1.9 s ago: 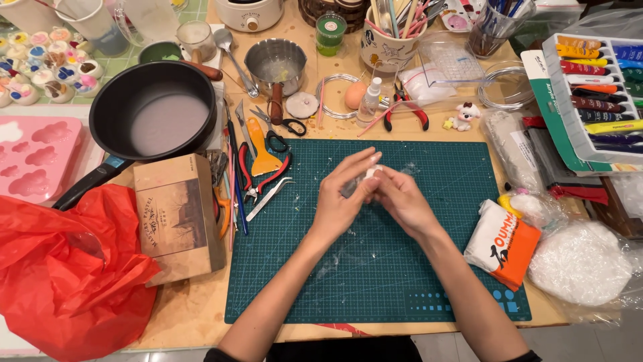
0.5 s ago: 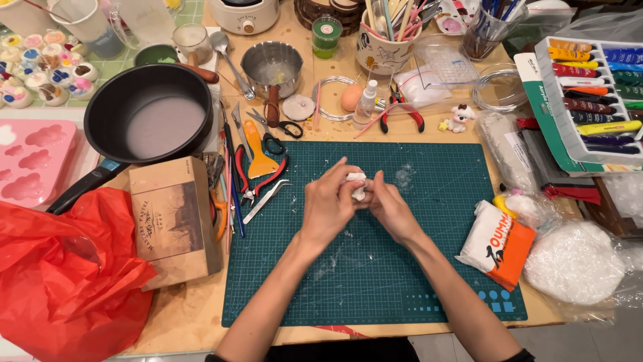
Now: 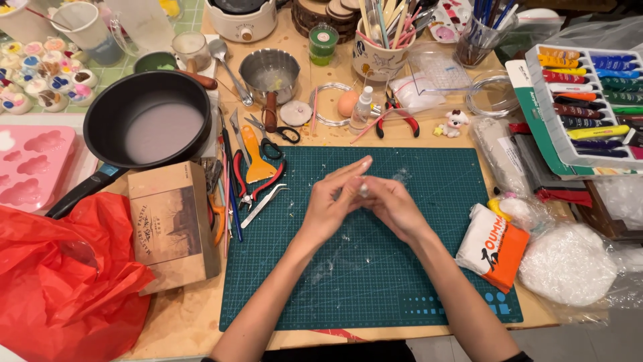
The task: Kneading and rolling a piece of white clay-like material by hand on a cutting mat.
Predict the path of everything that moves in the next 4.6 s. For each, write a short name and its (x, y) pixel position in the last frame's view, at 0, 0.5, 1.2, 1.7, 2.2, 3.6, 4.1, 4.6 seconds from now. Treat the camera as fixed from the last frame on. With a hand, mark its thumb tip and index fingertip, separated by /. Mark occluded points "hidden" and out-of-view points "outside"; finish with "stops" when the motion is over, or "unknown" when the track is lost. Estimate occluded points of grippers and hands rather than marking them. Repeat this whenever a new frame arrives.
white clay lump: (364, 189) (357, 179) (366, 177) (352, 184) (360, 182) (353, 192) (378, 170) (362, 186)
left hand: (361, 179)/(368, 162) (355, 181)/(361, 172) (356, 181)/(364, 163) (344, 179)/(345, 178) (360, 181)/(362, 176) (352, 178)/(359, 177) (347, 169)/(351, 156) (361, 183)/(367, 175)
right hand: (373, 175)/(354, 184) (361, 185)/(352, 187) (369, 175)/(363, 158) (376, 181)/(352, 165) (379, 176)/(350, 161) (362, 186)/(353, 159) (379, 171)/(364, 168) (391, 169)/(349, 186)

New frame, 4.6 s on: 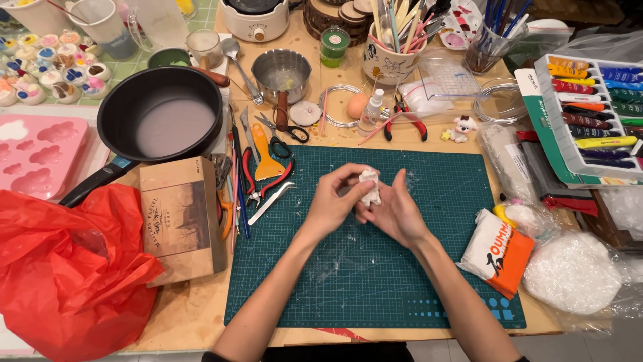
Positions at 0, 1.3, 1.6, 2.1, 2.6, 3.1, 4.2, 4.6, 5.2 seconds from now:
white clay lump: (370, 187) (374, 192) (373, 190) (366, 187) (377, 173) (383, 182) (312, 164) (338, 161) (317, 164)
left hand: (370, 184)/(376, 177) (371, 213)/(379, 171) (371, 197)/(372, 179) (360, 180)/(361, 176) (378, 196)/(369, 153) (382, 201)/(379, 175) (315, 153)/(326, 163) (313, 151)/(343, 146) (320, 156)/(329, 161)
right hand: (400, 171)/(357, 187) (390, 176)/(365, 175) (388, 174)/(363, 178) (380, 186)/(350, 172) (388, 172)/(367, 160) (391, 174)/(378, 181) (435, 155)/(397, 156) (429, 156)/(391, 159) (423, 157)/(387, 161)

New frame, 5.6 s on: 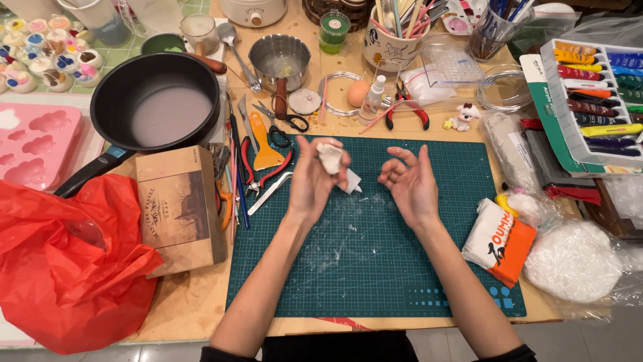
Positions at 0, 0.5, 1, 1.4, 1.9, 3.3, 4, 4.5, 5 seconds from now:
white clay lump: (330, 157) (345, 165) (332, 160) (367, 162) (354, 170) (402, 167) (413, 156) (395, 173) (405, 168)
left hand: (302, 139)/(338, 147) (351, 162)/(360, 151) (331, 149)/(341, 162) (366, 172)/(377, 157) (359, 169)/(364, 164) (346, 158)/(350, 149) (348, 188)/(353, 143) (341, 171)/(345, 141) (313, 150)/(320, 145)
right hand: (426, 148)/(389, 153) (420, 151)/(383, 156) (415, 153)/(382, 159) (361, 189)/(380, 139) (349, 198)/(358, 153) (416, 153)/(399, 159) (411, 152)/(400, 147) (398, 159)/(390, 175) (412, 152)/(399, 148)

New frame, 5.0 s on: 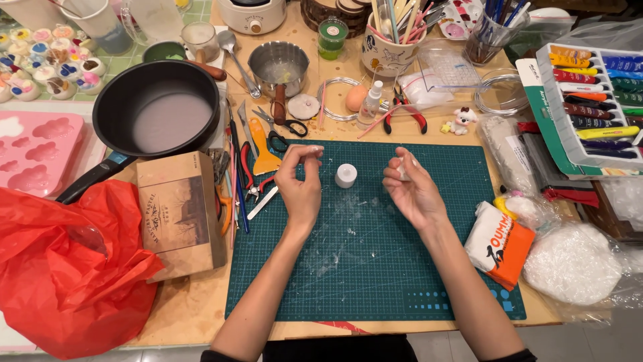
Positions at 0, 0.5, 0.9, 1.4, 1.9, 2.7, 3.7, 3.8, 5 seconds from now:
white clay lump: (404, 171) (395, 179) (388, 186) (377, 184) (335, 163) (374, 180) (370, 179) (379, 178) (412, 166)
left hand: (312, 154)/(319, 149) (346, 176)/(356, 170) (385, 205)/(391, 171) (380, 199)/(380, 170) (335, 161)/(342, 166) (357, 173)/(373, 169) (365, 172)/(375, 175) (357, 167)/(382, 169) (366, 172)/(371, 166)
right hand: (411, 155)/(398, 151) (435, 155)/(425, 188) (419, 152)/(367, 157) (420, 157)/(364, 150) (425, 159)/(382, 157) (362, 196)/(375, 148) (369, 188)/(368, 160) (383, 180)/(376, 164) (410, 163)/(400, 155)

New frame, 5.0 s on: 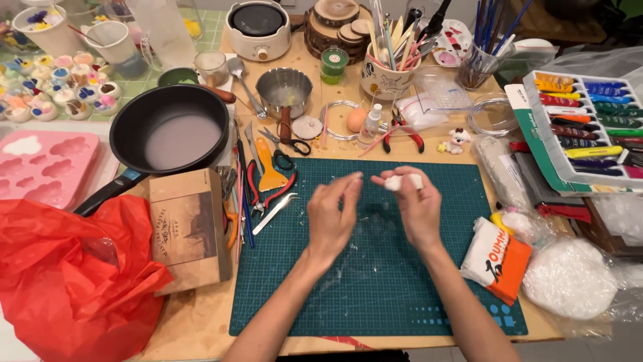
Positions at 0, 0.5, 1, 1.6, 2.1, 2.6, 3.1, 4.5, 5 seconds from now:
white clay lump: (403, 182) hidden hidden hidden hidden (393, 223) hidden hidden hidden
left hand: (360, 187)/(364, 181) (404, 204)/(378, 175) (451, 240)/(435, 190) (460, 272)/(447, 214) (406, 220)/(398, 187) (419, 217)/(397, 174) (400, 212)/(391, 206) (411, 194)/(408, 155) (446, 197)/(434, 148)
right hand: (401, 179)/(392, 172) (384, 198)/(319, 207) (407, 188)/(351, 178) (433, 185)/(370, 168) (439, 172)/(375, 159) (439, 182)/(371, 170) (437, 181)/(373, 166) (430, 177)/(378, 170) (440, 176)/(381, 163)

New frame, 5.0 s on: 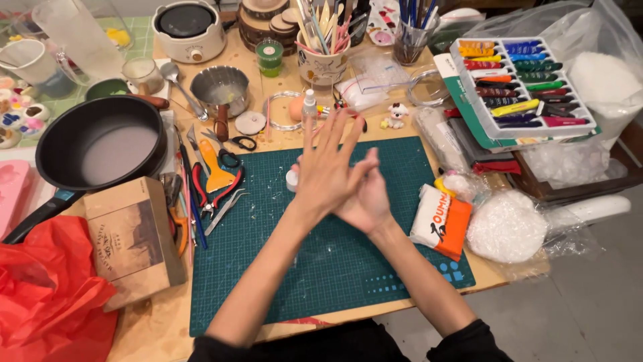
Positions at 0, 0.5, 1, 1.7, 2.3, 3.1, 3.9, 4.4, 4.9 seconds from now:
left hand: (380, 164)/(360, 118) (395, 177)/(374, 118) (400, 193)/(386, 128) (440, 242)/(445, 164) (450, 241)/(455, 166) (399, 177)/(385, 122) (440, 212)/(430, 143) (435, 237)/(423, 164) (429, 237)/(422, 170)
right hand: (376, 145)/(317, 140) (393, 142)/(331, 133) (405, 200)/(388, 138) (374, 150)/(320, 144) (375, 150)/(320, 149) (386, 147)/(328, 137) (367, 152)/(322, 147) (373, 157)/(329, 146) (393, 154)/(341, 137)

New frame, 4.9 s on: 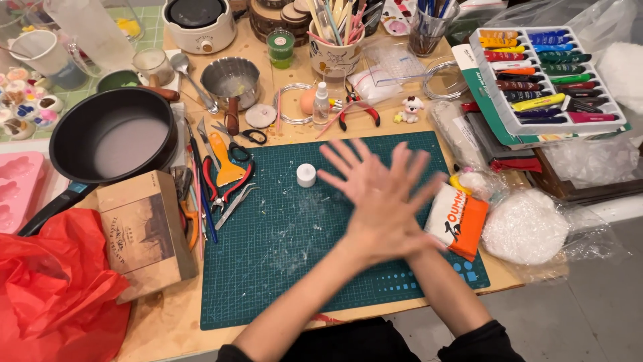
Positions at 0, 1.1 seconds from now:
left hand: (442, 236)/(436, 167) (427, 245)/(417, 159)

